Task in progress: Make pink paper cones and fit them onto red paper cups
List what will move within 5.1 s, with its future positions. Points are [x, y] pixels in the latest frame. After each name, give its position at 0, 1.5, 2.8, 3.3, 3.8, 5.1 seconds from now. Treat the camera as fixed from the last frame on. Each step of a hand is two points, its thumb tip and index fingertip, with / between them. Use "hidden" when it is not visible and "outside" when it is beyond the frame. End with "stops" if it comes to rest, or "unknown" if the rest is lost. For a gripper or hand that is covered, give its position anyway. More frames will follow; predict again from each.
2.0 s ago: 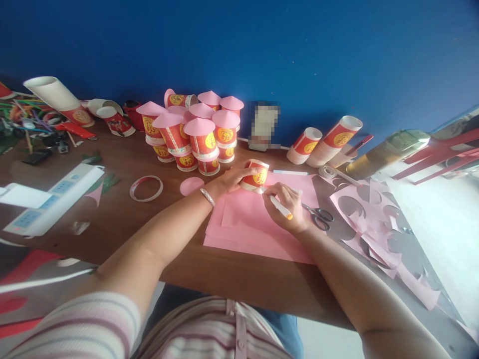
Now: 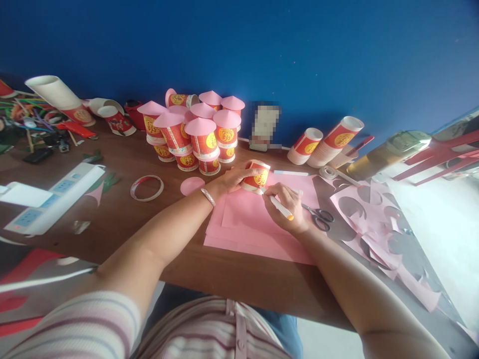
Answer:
white craft knife with yellow end: [281, 207] [283, 210] [279, 213] [278, 213] [275, 215] [277, 212]
right hand: [268, 194]/[267, 200] [269, 197]/[267, 202] [267, 198]/[265, 206] [265, 199]/[263, 206] stops

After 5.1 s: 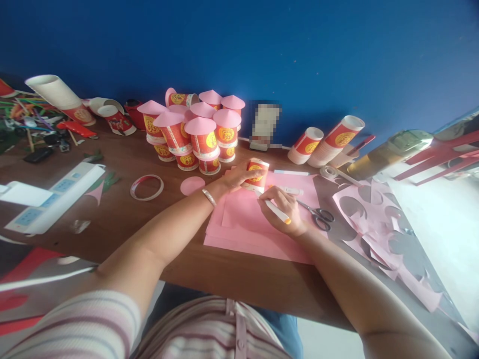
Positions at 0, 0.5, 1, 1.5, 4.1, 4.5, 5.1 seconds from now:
white craft knife with yellow end: [278, 211] [277, 211] [283, 208] [286, 204] [282, 211] [282, 216] [281, 216]
right hand: [264, 198]/[262, 205] [263, 198]/[261, 205] [268, 195]/[266, 191] [269, 193]/[268, 193] [267, 198]/[266, 199] [270, 200]/[268, 204] [270, 201]/[267, 204]

